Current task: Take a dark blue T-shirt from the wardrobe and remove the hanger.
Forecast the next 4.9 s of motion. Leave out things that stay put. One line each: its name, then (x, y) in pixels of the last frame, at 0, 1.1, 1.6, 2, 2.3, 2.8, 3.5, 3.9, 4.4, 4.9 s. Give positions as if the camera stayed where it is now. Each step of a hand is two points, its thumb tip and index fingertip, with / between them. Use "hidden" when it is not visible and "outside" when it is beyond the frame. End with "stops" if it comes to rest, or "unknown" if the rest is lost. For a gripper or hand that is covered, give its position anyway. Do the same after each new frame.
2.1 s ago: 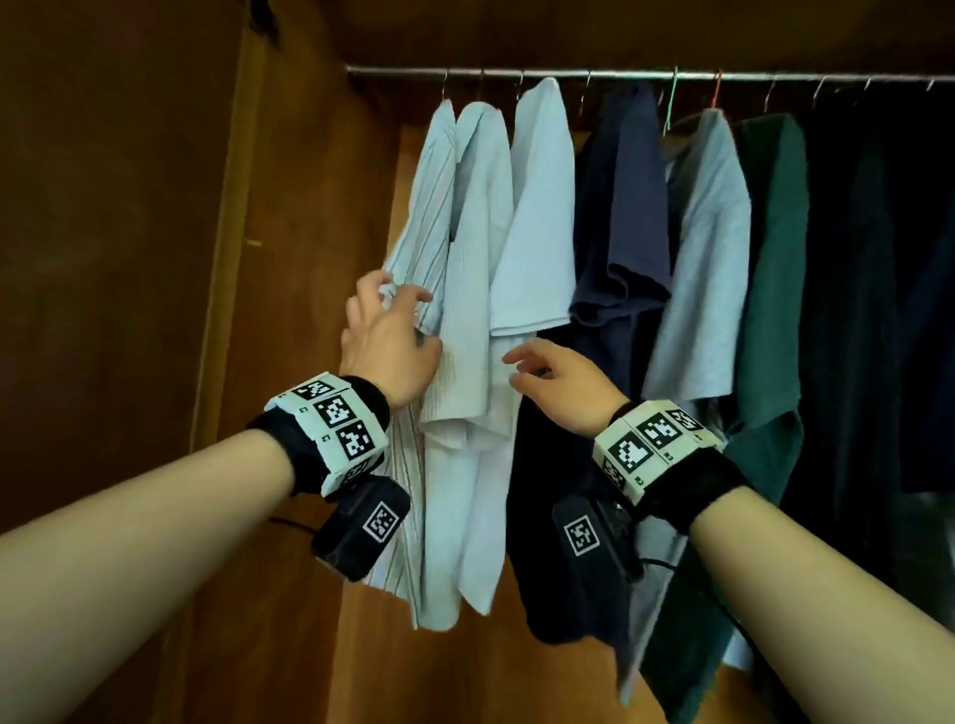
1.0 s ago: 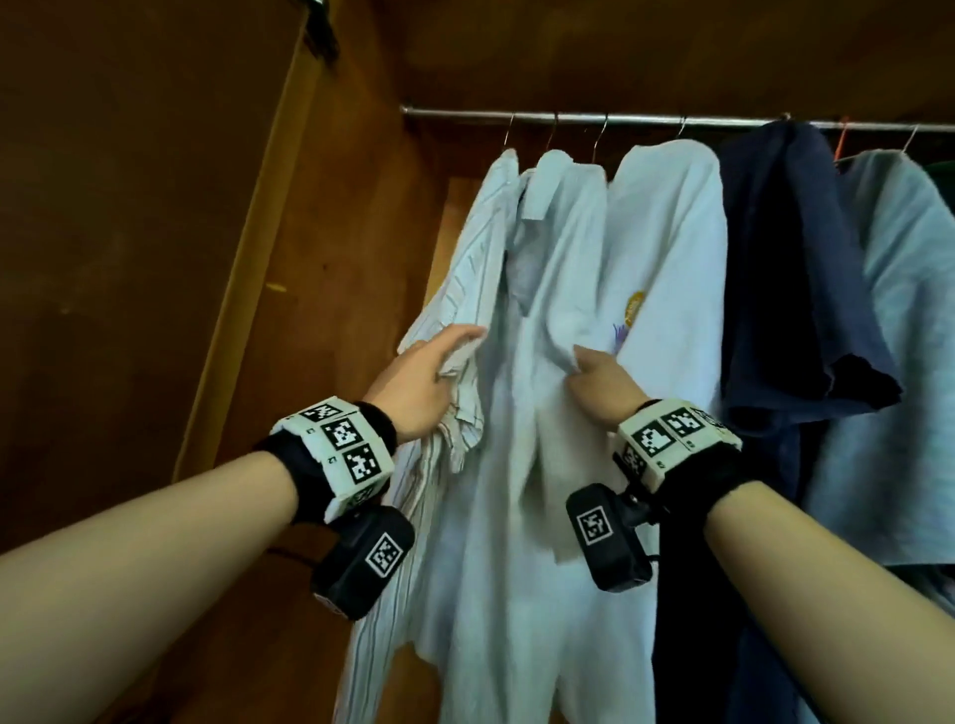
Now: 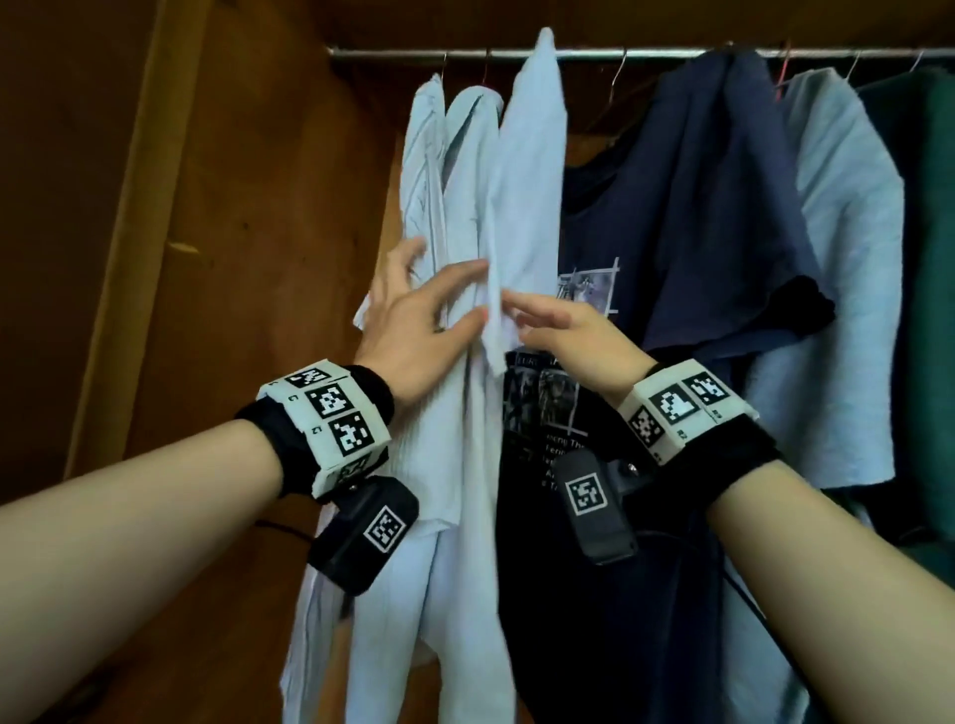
dark blue printed T-shirt: (657, 351) (622, 397) (643, 399) (742, 415) (727, 437) (655, 407) (650, 324) (644, 294) (579, 266) (543, 273)
brown wire hanger: (610, 104) hidden hidden hidden hidden hidden (615, 114) (608, 117) (606, 95) (605, 75)
white striped shirt: (403, 328) (285, 588) stops
white collared shirt: (455, 373) (637, 352) stops
white graphic T-shirt: (515, 313) (570, 312) (598, 330) (683, 329) (664, 336) outside stops
gray T-shirt: (836, 358) (836, 358) (745, 393) (746, 445) (745, 449) (762, 397) outside stops
dark green T-shirt: (922, 328) (922, 328) (922, 328) (922, 328) outside outside stops
left hand: (491, 308)/(489, 262) (615, 302)/(577, 269) (621, 336)/(609, 335) (742, 340)/(687, 369) (696, 337)/(671, 371) (617, 331)/(607, 328) (684, 168)/(642, 196) (645, 219)/(632, 250) (570, 216)/(571, 241) (528, 204)/(529, 228)
right hand: (523, 342)/(492, 300) (603, 318)/(574, 278) (749, 374)/(775, 303) (699, 406)/(693, 349) (805, 401)/(825, 361) (656, 304)/(646, 267) (678, 184)/(666, 185) (726, 69)/(721, 32) unknown

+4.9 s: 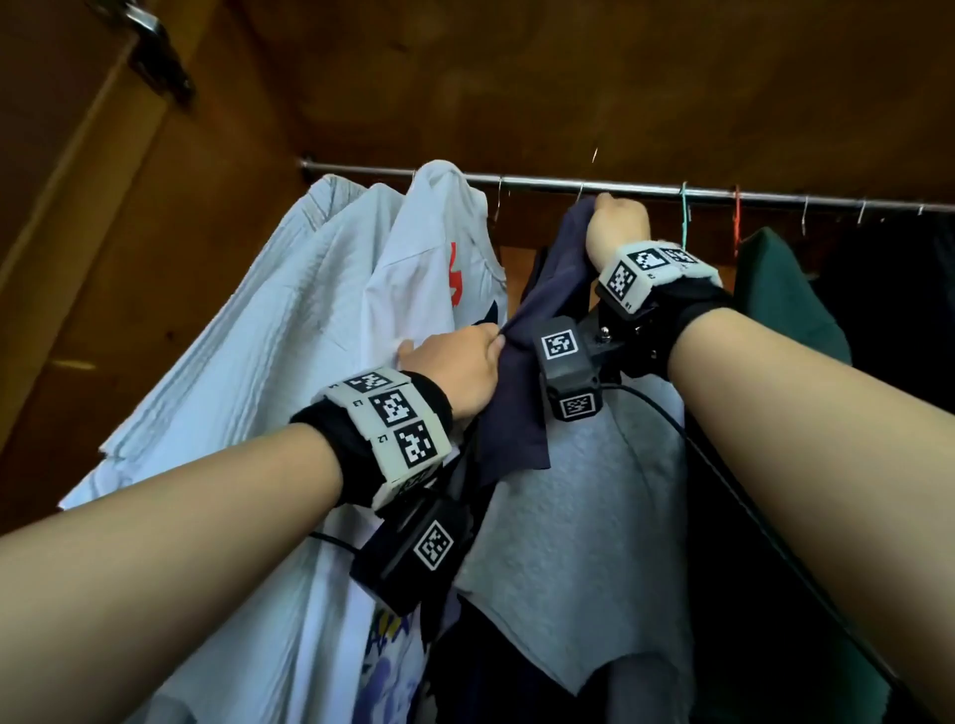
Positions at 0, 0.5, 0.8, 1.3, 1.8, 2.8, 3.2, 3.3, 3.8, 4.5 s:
dark blue printed T-shirt: (515, 418) (547, 632) outside hidden hidden hidden hidden hidden hidden hidden
brown wire hanger: (577, 202) (591, 298) (622, 515) outside hidden hidden hidden hidden hidden hidden
left hand: (498, 330)/(500, 352) (524, 451)/(510, 478) (528, 666)/(545, 695) outside unknown
right hand: (604, 198)/(590, 211) (644, 307)/(609, 324) (686, 539)/(706, 616) unknown

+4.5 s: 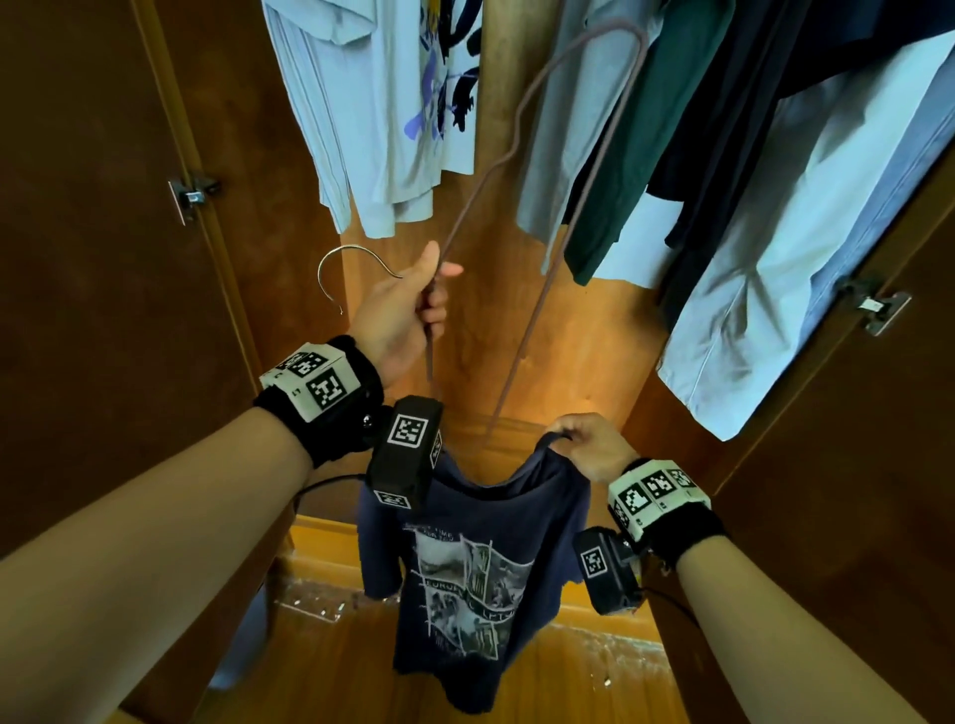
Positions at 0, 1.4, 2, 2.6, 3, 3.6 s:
dark blue printed T-shirt: (470, 567) (491, 526) (439, 547) (411, 497) (395, 467) (367, 383)
brown wire hanger: (436, 284) (489, 369) (548, 367) (470, 381) (423, 344) (508, 130)
left hand: (434, 247)/(460, 271) (514, 464)/(510, 433) (455, 406)/(445, 418) (443, 355)/(447, 377) (398, 317)/(396, 354) (415, 218)/(428, 215)
right hand: (553, 443)/(539, 450) (525, 385)/(528, 399) (571, 384)/(572, 397) (515, 436)/(530, 460) (523, 409)/(539, 445) (559, 218)/(538, 232)

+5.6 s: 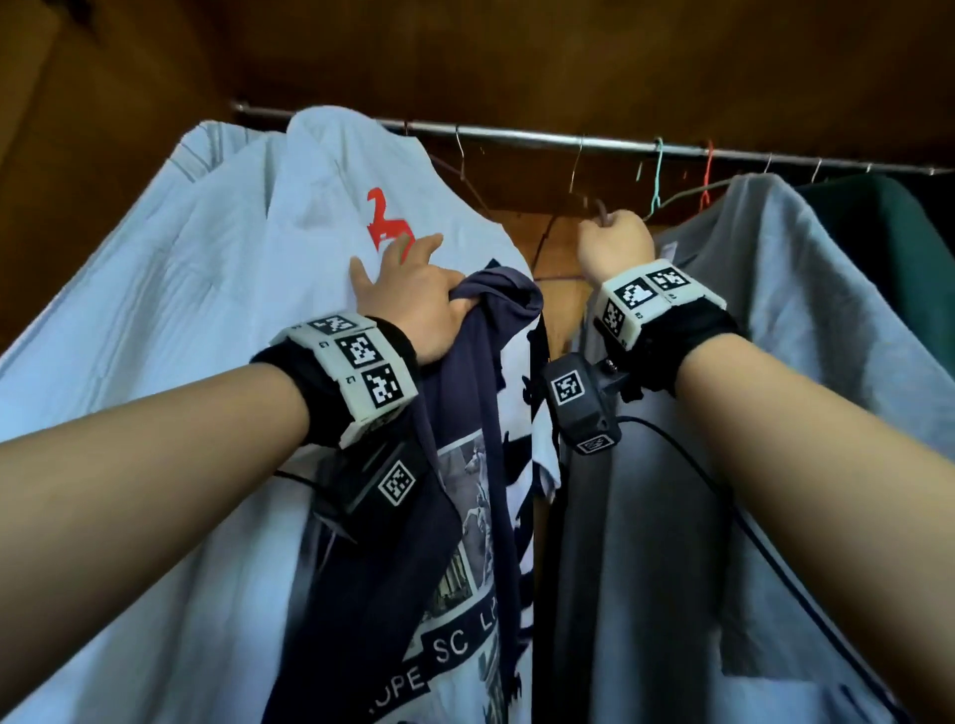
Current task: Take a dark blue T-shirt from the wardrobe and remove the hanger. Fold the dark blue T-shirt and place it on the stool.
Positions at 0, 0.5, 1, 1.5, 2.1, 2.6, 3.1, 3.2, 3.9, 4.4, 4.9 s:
dark blue printed T-shirt: (418, 552) outside hidden hidden hidden hidden hidden hidden hidden hidden hidden
brown wire hanger: (564, 216) (626, 209) stops
white graphic T-shirt: (366, 269) (401, 449) stops
left hand: (478, 288)/(472, 290) (481, 548)/(484, 551) outside unknown
right hand: (595, 221)/(598, 226) (492, 605)/(484, 617) outside unknown

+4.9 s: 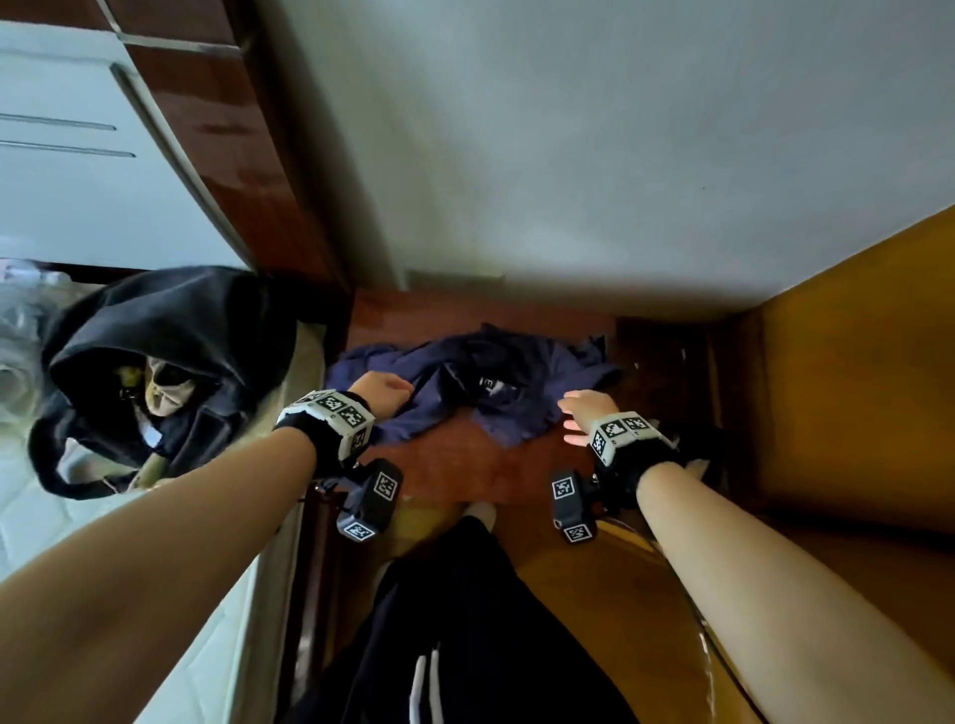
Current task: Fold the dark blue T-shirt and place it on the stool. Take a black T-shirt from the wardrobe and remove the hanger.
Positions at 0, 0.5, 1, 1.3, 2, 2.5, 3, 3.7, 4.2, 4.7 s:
left hand: (405, 392)/(408, 390) (453, 419)/(455, 431) outside outside unknown
right hand: (558, 403)/(558, 400) (556, 483)/(551, 475) outside outside unknown

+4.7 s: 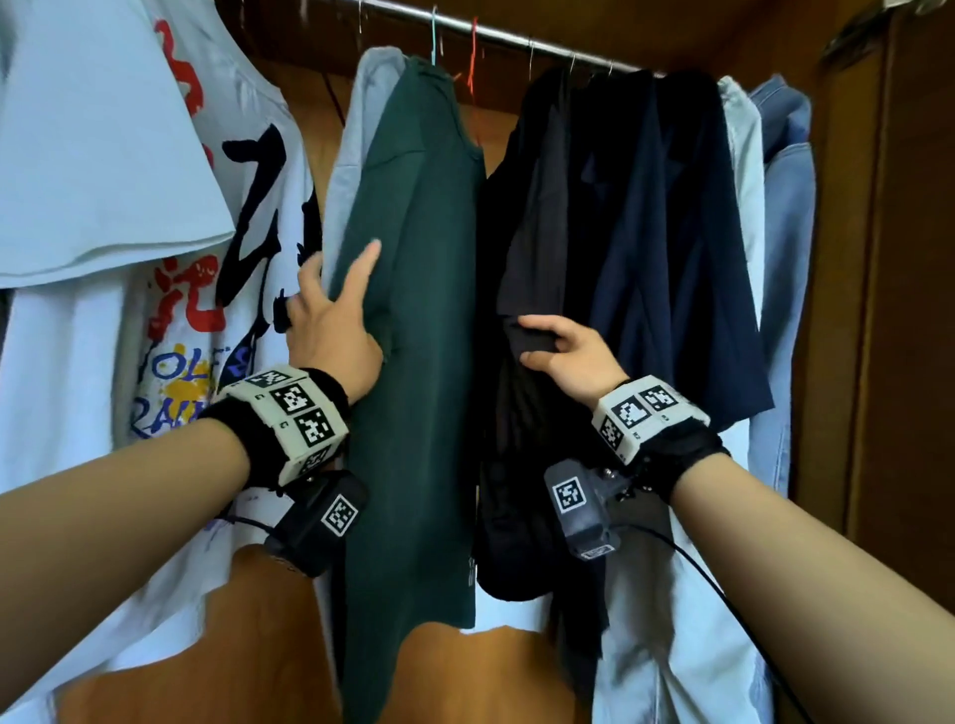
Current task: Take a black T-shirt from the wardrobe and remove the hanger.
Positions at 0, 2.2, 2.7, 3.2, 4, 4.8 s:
black T-shirt: (530, 343) hidden (515, 348) outside hidden hidden
blue wire hanger: (528, 87) hidden (518, 121) (506, 386) outside hidden
gray T-shirt: (346, 224) (412, 153) (442, 239) outside stops
dark green T-shirt: (415, 358) (466, 272) (449, 330) (445, 405) outside outside
left hand: (351, 336)/(371, 245) (453, 207)/(476, 163) (437, 265)/(457, 200) (409, 481)/(422, 415) outside unknown

